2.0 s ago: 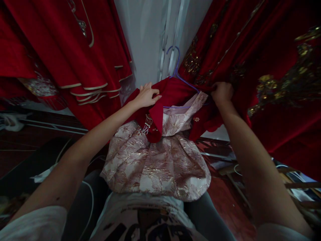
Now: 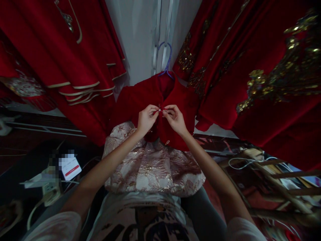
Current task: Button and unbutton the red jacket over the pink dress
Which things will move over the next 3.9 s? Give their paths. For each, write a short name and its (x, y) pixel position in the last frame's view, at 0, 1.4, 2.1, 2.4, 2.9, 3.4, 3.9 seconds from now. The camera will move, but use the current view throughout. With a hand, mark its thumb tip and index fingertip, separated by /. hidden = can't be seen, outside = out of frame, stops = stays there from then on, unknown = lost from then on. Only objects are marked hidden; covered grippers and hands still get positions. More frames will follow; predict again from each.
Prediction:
left hand: (158, 112)/(158, 110) (164, 112)/(165, 111) (163, 113)/(167, 110) (161, 115)/(167, 116) (156, 125)/(157, 130) (146, 119)/(143, 117) (148, 119)/(147, 115)
right hand: (164, 113)/(166, 109) (166, 110)/(165, 104) (172, 122)/(176, 107) (178, 121)/(176, 115) (157, 131)/(160, 125) (159, 129)/(165, 128) (156, 128)/(159, 127)

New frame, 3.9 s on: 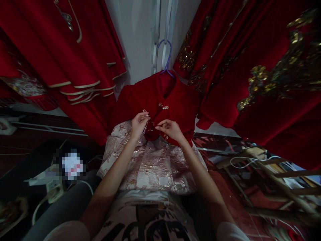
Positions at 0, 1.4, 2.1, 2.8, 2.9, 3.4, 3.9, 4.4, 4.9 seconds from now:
left hand: (148, 118)/(148, 114) (146, 116)/(146, 114) (151, 137)/(152, 128) (147, 133)/(148, 132) (147, 132)/(148, 132) (148, 133)/(149, 131) (148, 130)/(148, 131) (150, 134)/(149, 132) (148, 133)/(148, 132)
right hand: (156, 127)/(159, 126) (149, 112)/(151, 114) (161, 131)/(159, 130) (153, 137)/(157, 135) (152, 137)/(157, 135) (154, 134)/(158, 131) (152, 133)/(154, 131) (153, 132)/(154, 130) (154, 132)/(155, 129)

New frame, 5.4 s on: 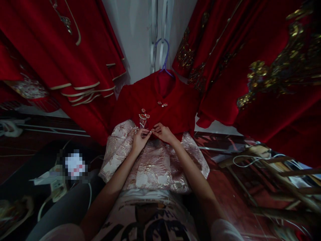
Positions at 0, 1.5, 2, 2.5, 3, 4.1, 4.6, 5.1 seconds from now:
red jacket with jeweled clasps: (157, 106) (159, 106) (159, 106) (160, 106) (160, 106) (159, 92) (160, 100) (128, 110)
pink brocade dress: (154, 161) (154, 161) (154, 161) (154, 161) (154, 161) (154, 161) (156, 147) (155, 144)
left hand: (151, 133)/(149, 132) (149, 112)/(151, 114) (165, 107)/(165, 104) (166, 105)/(165, 104) (164, 98)/(164, 98) unknown
right hand: (153, 133)/(154, 128) (160, 139)/(161, 135) (167, 143)/(166, 139) (169, 132)/(166, 129) (168, 128)/(167, 126) (181, 86)/(191, 88) (199, 77)/(193, 90) (203, 94)/(204, 96)

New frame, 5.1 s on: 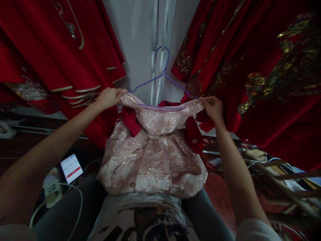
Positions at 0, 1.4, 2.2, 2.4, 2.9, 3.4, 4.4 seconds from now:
left hand: (125, 93)/(125, 94) (155, 120)/(154, 121) (153, 118)/(154, 120) (154, 119)/(153, 121) (155, 119)/(154, 121) (154, 120)/(154, 121) (139, 103)/(138, 102)
right hand: (201, 99)/(202, 100) (207, 101)/(206, 101) (210, 101)/(209, 103) (202, 130)/(196, 113) (188, 131)/(187, 132) (205, 107)/(205, 109) (190, 93)/(189, 95)

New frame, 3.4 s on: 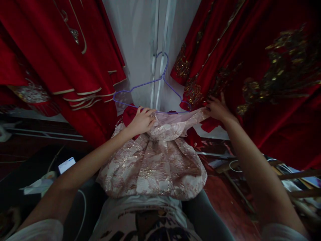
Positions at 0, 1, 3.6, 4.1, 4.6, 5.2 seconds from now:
red jacket with jeweled clasps: (129, 116) (129, 116) (150, 103) (152, 102) (159, 100) (162, 102)
pink brocade dress: (154, 155) (155, 152) (157, 155) (154, 166) stops
left hand: (155, 122)/(154, 123) (139, 105)/(138, 105) (160, 110)/(158, 113) (157, 108)/(155, 110) (149, 100)/(148, 100) (152, 103)/(150, 102)
right hand: (203, 110)/(203, 111) (189, 96)/(188, 98) (184, 88)/(180, 101) (173, 84)/(171, 95) (182, 92)/(184, 86) (201, 111)/(202, 103)

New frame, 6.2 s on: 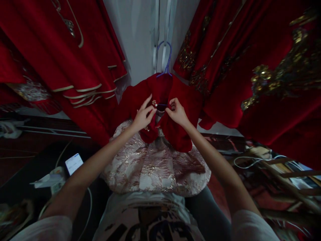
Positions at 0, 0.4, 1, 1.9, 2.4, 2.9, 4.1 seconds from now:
left hand: (156, 110)/(156, 112) (159, 114)/(156, 112) (162, 111)/(161, 110) (164, 113)/(164, 111) (165, 111)/(165, 113) (165, 112)/(165, 112) (160, 110)/(166, 116)
right hand: (167, 109)/(170, 104) (163, 115)/(166, 108) (166, 108)/(163, 105) (166, 111)/(165, 102) (166, 110)/(165, 102) (167, 110)/(165, 103) (174, 120)/(174, 109)

